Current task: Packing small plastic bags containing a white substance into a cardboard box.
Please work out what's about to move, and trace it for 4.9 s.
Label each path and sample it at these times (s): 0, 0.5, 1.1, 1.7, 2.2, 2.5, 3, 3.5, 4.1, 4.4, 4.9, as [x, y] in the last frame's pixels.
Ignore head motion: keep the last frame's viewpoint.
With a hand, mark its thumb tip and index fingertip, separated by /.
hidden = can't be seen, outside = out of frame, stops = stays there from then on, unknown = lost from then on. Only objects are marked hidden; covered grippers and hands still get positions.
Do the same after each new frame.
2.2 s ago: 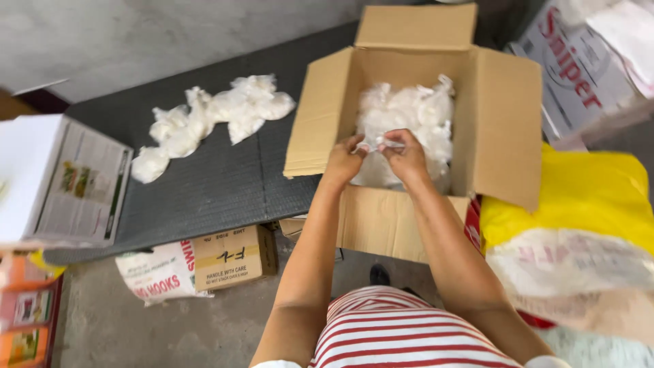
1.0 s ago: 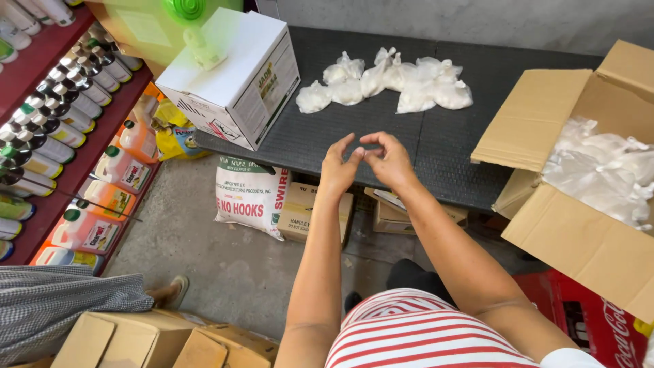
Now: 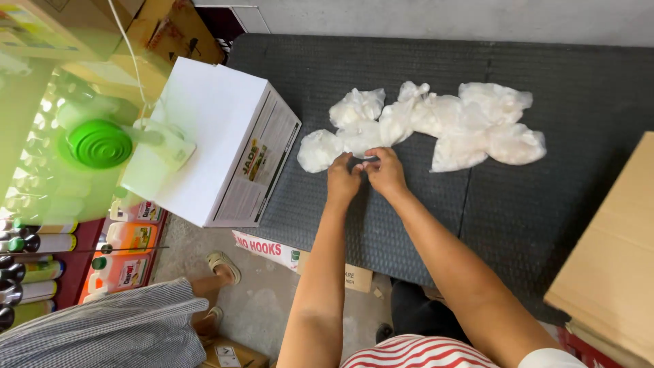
small knotted plastic bag of white substance: [360, 137] [358, 147] [367, 187] [449, 326] outside outside outside hidden hidden hidden hidden
left hand: [361, 164]/[350, 153] [356, 171]/[352, 161] [355, 195]/[360, 185] [444, 338]/[456, 326] outside outside outside outside outside/[594, 361] outside/[431, 365] [371, 328]/[359, 306]
right hand: [365, 164]/[367, 155] [364, 170]/[363, 154] [374, 184]/[377, 180] [473, 339]/[476, 322] outside outside outside outside outside/[599, 361] outside [377, 330]/[365, 312]

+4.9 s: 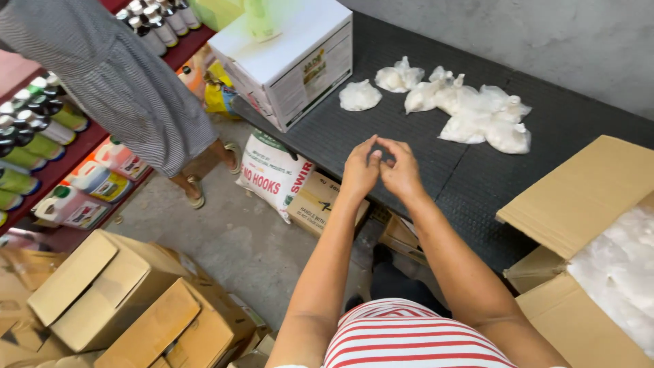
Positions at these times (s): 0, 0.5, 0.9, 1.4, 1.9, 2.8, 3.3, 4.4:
small knotted plastic bag of white substance: [360, 96] [360, 96] [362, 78] [359, 87] [377, 109] outside outside hidden
left hand: [378, 152]/[375, 136] [370, 110]/[362, 100] [358, 96]/[352, 85] [353, 105]/[352, 100] [364, 119]/[367, 112] outside outside [485, 150]/[489, 129]
right hand: [380, 159]/[378, 140] [380, 113]/[384, 100] [365, 95]/[368, 83] [364, 100]/[367, 96] [385, 115]/[385, 111] outside outside [497, 145]/[494, 135]

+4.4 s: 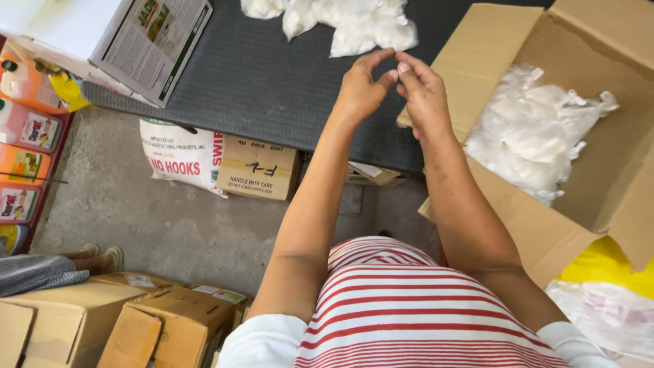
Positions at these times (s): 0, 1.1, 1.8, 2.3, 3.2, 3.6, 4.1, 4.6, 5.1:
small knotted plastic bag of white substance: [395, 33] [395, 33] [390, 40] [370, 45] [488, 116] [570, 144] [587, 140] hidden hidden
left hand: [393, 75]/[390, 50] [373, 35]/[369, 22] [381, 49]/[383, 38] [364, 36]/[365, 30] [489, 108]/[492, 103] [581, 132]/[587, 126] [595, 132]/[599, 133] [594, 96]/[594, 91] [484, 75]/[484, 69]
right hand: [403, 66]/[398, 54] [375, 34]/[386, 17] [395, 42]/[398, 33] [377, 40]/[385, 30] [501, 121]/[512, 112] [590, 144]/[604, 139] [597, 141]/[605, 136] [582, 103]/[590, 94] [481, 82]/[487, 70]

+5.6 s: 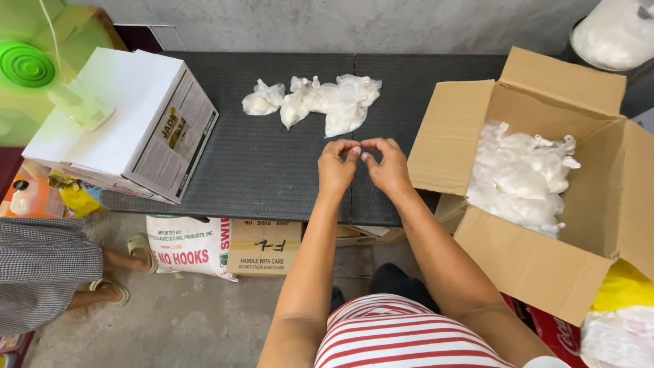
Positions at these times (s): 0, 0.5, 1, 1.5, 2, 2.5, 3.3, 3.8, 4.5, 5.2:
small knotted plastic bag of white substance: [343, 120] [343, 120] [347, 120] [350, 132] [343, 130] [355, 148] [511, 179] [518, 164] [500, 150] [500, 150]
left hand: [357, 149]/[356, 144] [329, 135]/[326, 129] [351, 123]/[346, 111] [346, 127]/[342, 122] [338, 127]/[333, 120] [344, 144]/[345, 132] [532, 177]/[538, 165] [543, 155]/[538, 150] [533, 158]/[535, 146] [357, 198]/[354, 182]
right hand: [364, 155]/[365, 143] [345, 137]/[345, 126] [352, 117]/[363, 107] [346, 114]/[350, 113] [341, 106]/[342, 105] [357, 130]/[360, 127] [568, 170]/[568, 165] [569, 150]/[568, 150] [547, 155]/[542, 145] [361, 197]/[355, 187]

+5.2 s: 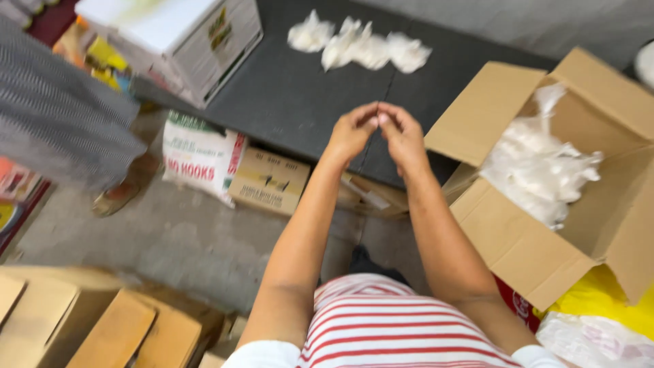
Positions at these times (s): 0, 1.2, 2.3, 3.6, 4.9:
small knotted plastic bag of white substance: [340, 48] [340, 48] [329, 54] [513, 191] [553, 211]
left hand: [376, 121]/[378, 107] [349, 56]/[349, 49] [325, 55]/[322, 49] [500, 194]/[511, 181] [562, 182]/[561, 167]
right hand: [381, 116]/[378, 107] [351, 50]/[350, 46] [336, 49]/[330, 47] [557, 206]/[552, 189] [574, 182]/[572, 168]

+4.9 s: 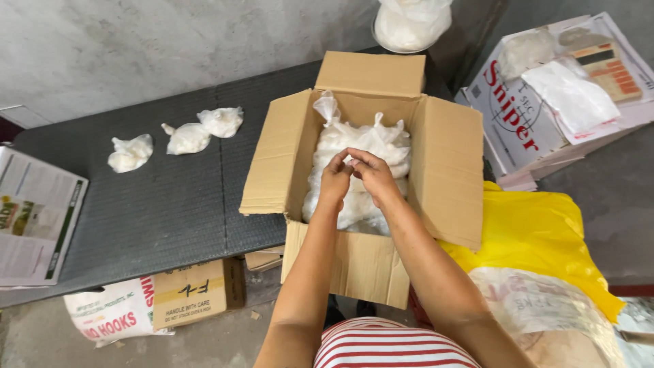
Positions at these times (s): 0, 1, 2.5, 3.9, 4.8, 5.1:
small knotted plastic bag of white substance: [130, 153] [130, 153] [131, 177] [161, 198] [258, 205] [307, 192]
left hand: [352, 164]/[348, 150] [103, 273]/[92, 257] [114, 190]/[107, 183] [96, 229]/[96, 217] [199, 232]/[207, 221] [269, 205]/[276, 196]
right hand: [353, 162]/[347, 151] [109, 275]/[111, 253] [107, 186]/[108, 172] [102, 227]/[108, 210] [207, 246]/[214, 227] [285, 216]/[286, 198]

